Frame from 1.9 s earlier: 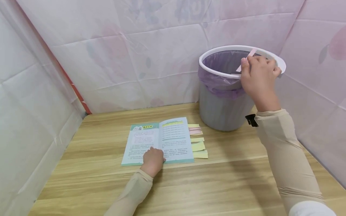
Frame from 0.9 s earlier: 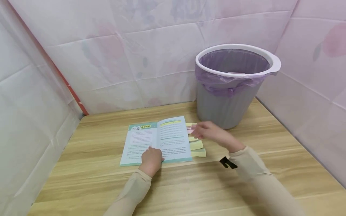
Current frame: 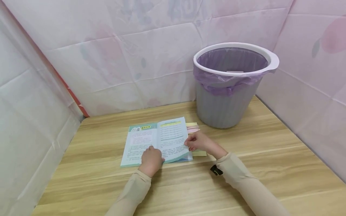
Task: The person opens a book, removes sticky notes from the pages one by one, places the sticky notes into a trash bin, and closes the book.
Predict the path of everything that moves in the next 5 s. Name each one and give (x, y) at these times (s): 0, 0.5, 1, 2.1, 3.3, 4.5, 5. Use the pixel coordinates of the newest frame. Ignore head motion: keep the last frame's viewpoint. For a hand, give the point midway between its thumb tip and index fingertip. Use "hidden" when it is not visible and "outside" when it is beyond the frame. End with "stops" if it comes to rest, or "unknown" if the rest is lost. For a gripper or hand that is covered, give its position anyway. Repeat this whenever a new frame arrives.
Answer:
pale green square sticky note: hidden hidden (170, 137) (169, 137) (168, 132) (170, 126) (172, 124)
left hand: (164, 160) (192, 166) (174, 155) (167, 158) stops
right hand: (191, 145) (184, 140) (188, 153) (184, 144) (181, 132) (185, 127) (187, 126)

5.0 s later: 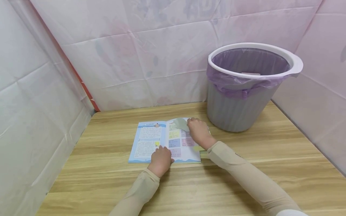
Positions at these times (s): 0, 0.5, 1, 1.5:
pale green square sticky note: (182, 124) (185, 119) (189, 105) (210, 76)
right hand: (197, 126) (198, 123) (204, 108) (234, 80)

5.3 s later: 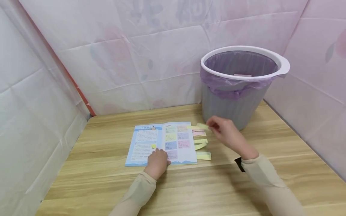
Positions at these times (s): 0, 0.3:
yellow sticky strip: (203, 126) (227, 85)
right hand: (215, 127) (240, 89)

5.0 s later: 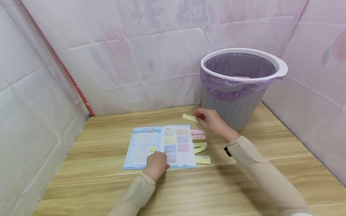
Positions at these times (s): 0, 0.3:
yellow sticky strip: (190, 118) (207, 85)
right hand: (200, 118) (220, 90)

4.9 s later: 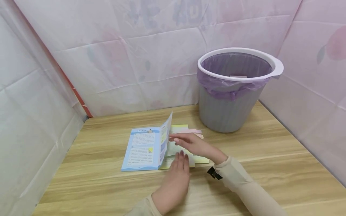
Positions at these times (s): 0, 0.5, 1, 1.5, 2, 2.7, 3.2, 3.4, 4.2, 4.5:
pale green square sticky note: (174, 149) (174, 149) (174, 149) (174, 149) (171, 149) (171, 142) (173, 139) (174, 137) (184, 117) (219, 76)
left hand: (194, 167) (174, 161) (166, 161) (167, 164) stops
right hand: (178, 140) (189, 170) (191, 174) (188, 161) (180, 150) (185, 145) (188, 143) (189, 142) (197, 120) (242, 82)

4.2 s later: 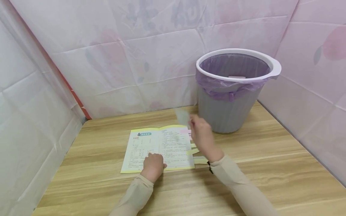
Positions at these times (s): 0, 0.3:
pale green square sticky note: (183, 118) (218, 77)
right hand: (196, 121) (240, 82)

